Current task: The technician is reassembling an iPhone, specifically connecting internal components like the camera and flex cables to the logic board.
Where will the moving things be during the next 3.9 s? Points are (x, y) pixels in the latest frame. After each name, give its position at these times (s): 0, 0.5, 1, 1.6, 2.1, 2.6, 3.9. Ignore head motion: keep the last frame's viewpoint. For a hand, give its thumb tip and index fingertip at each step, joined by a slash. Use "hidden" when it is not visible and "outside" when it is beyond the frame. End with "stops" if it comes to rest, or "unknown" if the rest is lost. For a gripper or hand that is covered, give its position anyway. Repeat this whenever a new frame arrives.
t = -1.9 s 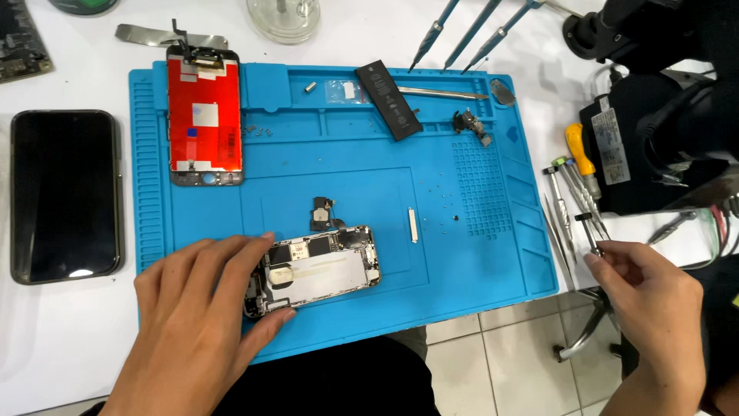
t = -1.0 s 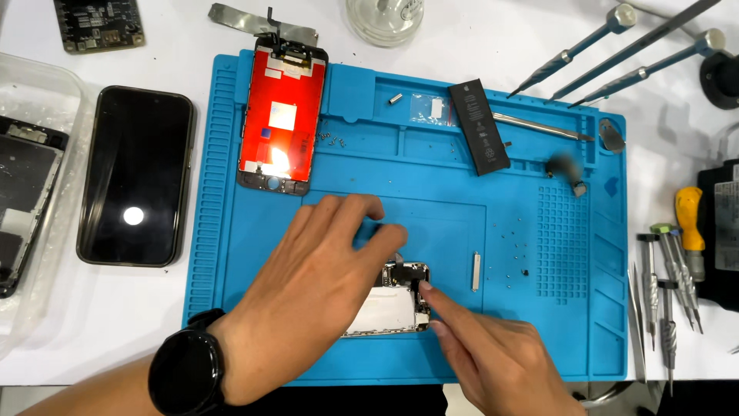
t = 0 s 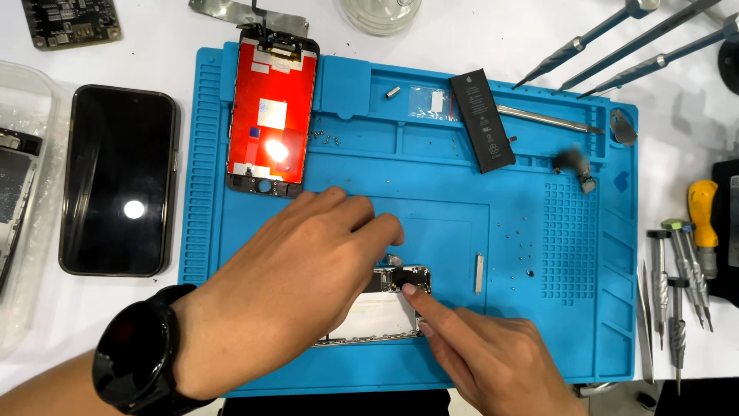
small black speaker module with silver patch: (394, 261) (401, 278) (412, 278) stops
left hand: (316, 263)/(371, 261) (394, 260)/(376, 256) (403, 259)/(379, 264) (403, 262)/(384, 273) stops
right hand: (435, 332)/(415, 294) (432, 332)/(416, 292) (433, 331)/(416, 291) (442, 324)/(439, 294) (447, 323)/(436, 291) (443, 321)/(428, 285) (447, 324)/(424, 288)

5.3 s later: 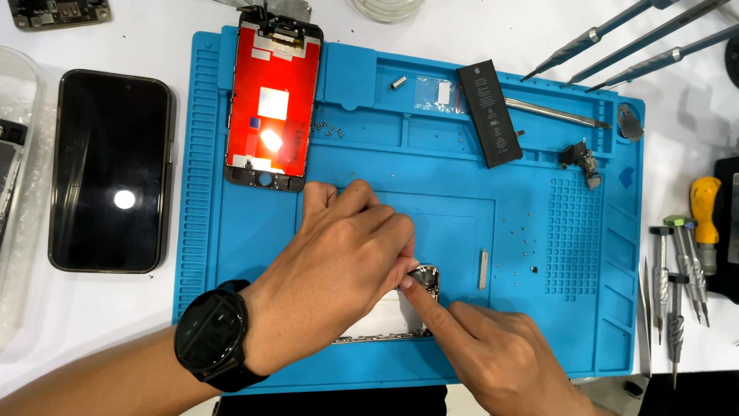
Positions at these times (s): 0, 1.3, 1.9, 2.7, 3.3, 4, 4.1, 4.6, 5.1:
small black speaker module with silver patch: (419, 277) (420, 275) (421, 273) (420, 277) hidden hidden hidden (415, 279) (394, 280)
left hand: (413, 256)/(389, 265) (417, 266)/(394, 272) (420, 269)/(392, 272) (399, 286)/(407, 282) (407, 305)/(412, 293) (407, 289)/(402, 289) (410, 289)/(408, 283) (397, 273)/(385, 281) (404, 263)/(385, 284)
right hand: (451, 320)/(410, 285) (454, 318)/(412, 276) (458, 314)/(416, 278) (456, 319)/(438, 284) (451, 321)/(440, 284) (448, 331)/(429, 307) (447, 328)/(424, 307) (422, 353)/(448, 321) (423, 342)/(450, 283)

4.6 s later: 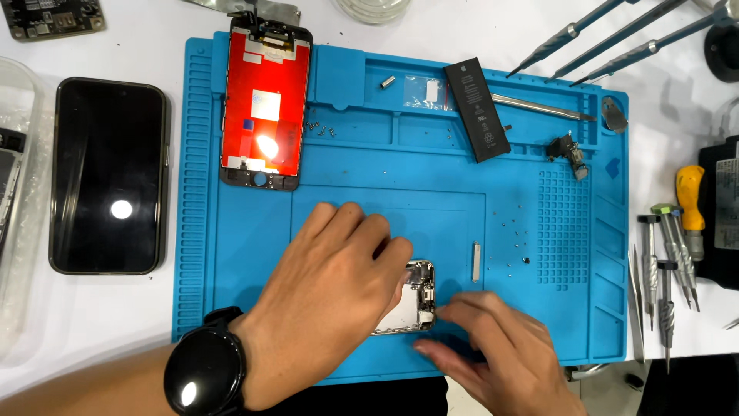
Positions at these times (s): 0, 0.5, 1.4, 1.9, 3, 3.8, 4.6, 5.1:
opened iPhone chassis: (365, 299) (369, 302) (364, 301) (357, 327) (375, 337) (373, 329) (379, 341) (379, 337)
small black speaker module with silver patch: (411, 274) (394, 293) (362, 328) stops
left hand: (393, 266)/(381, 274) (399, 257)/(381, 277) (331, 349)/(330, 259) (327, 407)/(302, 328) (375, 263)/(359, 277) (369, 259)/(360, 269) (394, 260)/(373, 278) (391, 249)/(372, 276)
right hand: (419, 344)/(444, 312) (420, 334)/(445, 275) (424, 327)/(443, 254) (436, 345)/(448, 290) (406, 280)/(409, 260) (404, 278)/(407, 260) (430, 280)/(420, 265) (439, 283)/(434, 276)

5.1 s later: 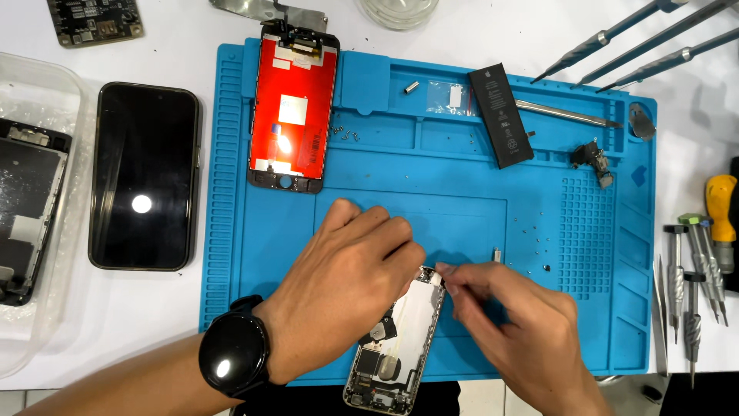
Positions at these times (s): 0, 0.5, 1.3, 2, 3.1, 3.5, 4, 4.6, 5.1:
opened iPhone chassis: (395, 340) (397, 343) (421, 316) (381, 302) (381, 305) (371, 302) (377, 299) (376, 296) (369, 296)
silver screwdriver with black cap: (693, 324) (693, 324) (693, 324) outside (603, 302) (576, 294) (577, 296) (579, 302) (534, 319)
left hand: (409, 253)/(390, 279) (415, 269)/(403, 265) (429, 350)/(439, 251) (373, 325)/(461, 269) (471, 301)/(453, 288) (456, 284)/(431, 286) (460, 279)/(431, 291) (463, 290)/(437, 295) (417, 319)/(420, 299)
right hand: (455, 287)/(450, 280) (455, 341)/(450, 312) outside outside (590, 301)/(712, 273) (559, 297)/(670, 268) (562, 298)/(669, 266) (560, 305)/(674, 274) (500, 330)/(610, 305)

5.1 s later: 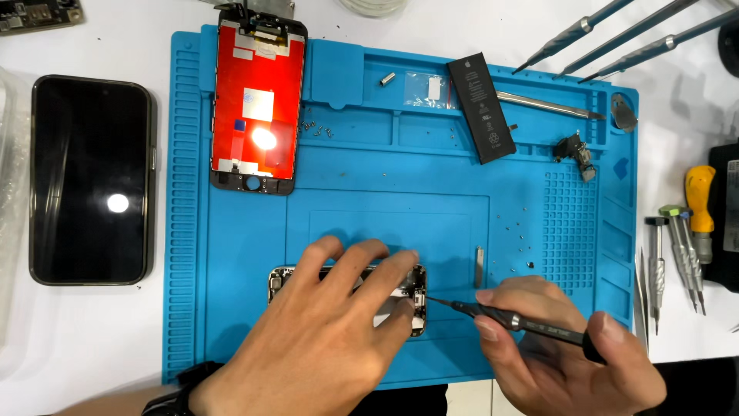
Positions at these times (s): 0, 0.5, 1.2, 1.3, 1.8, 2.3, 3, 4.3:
silver screwdriver with black cap: (520, 324) (510, 316) (473, 322) (469, 322) (467, 329) (452, 314) (729, 298) (569, 340)
left hand: (398, 324)/(401, 303) (406, 324)/(409, 296) (413, 342)/(408, 302) (401, 331)/(406, 301) (400, 336)/(413, 301) (399, 337)/(413, 307) (403, 352)/(422, 304) (441, 315)/(415, 320)
right hand: (485, 334)/(600, 312) (477, 332)/(583, 302) (482, 340)/(483, 312) (475, 344)/(484, 309) (485, 348)/(483, 322) (449, 320)/(483, 332) (688, 274)/outside (534, 326)/(488, 340)

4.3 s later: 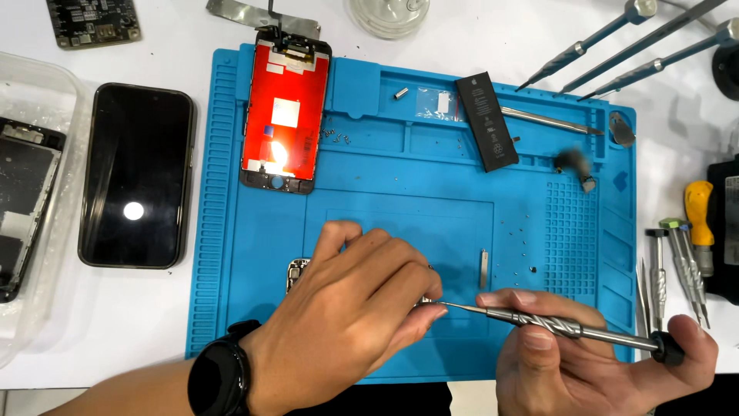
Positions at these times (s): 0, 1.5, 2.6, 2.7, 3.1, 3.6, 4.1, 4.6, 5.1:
opened iPhone chassis: (360, 294) (359, 293) (357, 294) (358, 295) (364, 297) (367, 296) (371, 302) (384, 317) (368, 321)
silver screwdriver with black cap: (563, 327) (526, 332) (470, 334) (469, 333) (486, 344) (471, 324) (483, 333) (635, 367) (682, 325)
left hand: (445, 299)/(421, 303) (396, 302)/(404, 308) (398, 311)/(406, 303) (390, 317)/(408, 299) (395, 336)/(409, 318) (395, 334)/(411, 311) (396, 333)/(415, 321) (368, 352)/(373, 279) (329, 366)/(323, 281)
right hand: (530, 311)/(489, 330) (490, 333)/(597, 329) (486, 356)/(499, 322) (497, 344)/(495, 323) (487, 357)/(508, 318) (458, 327)/(494, 304) (458, 332)/(507, 323) (644, 376)/(603, 346) (672, 349)/(683, 342)

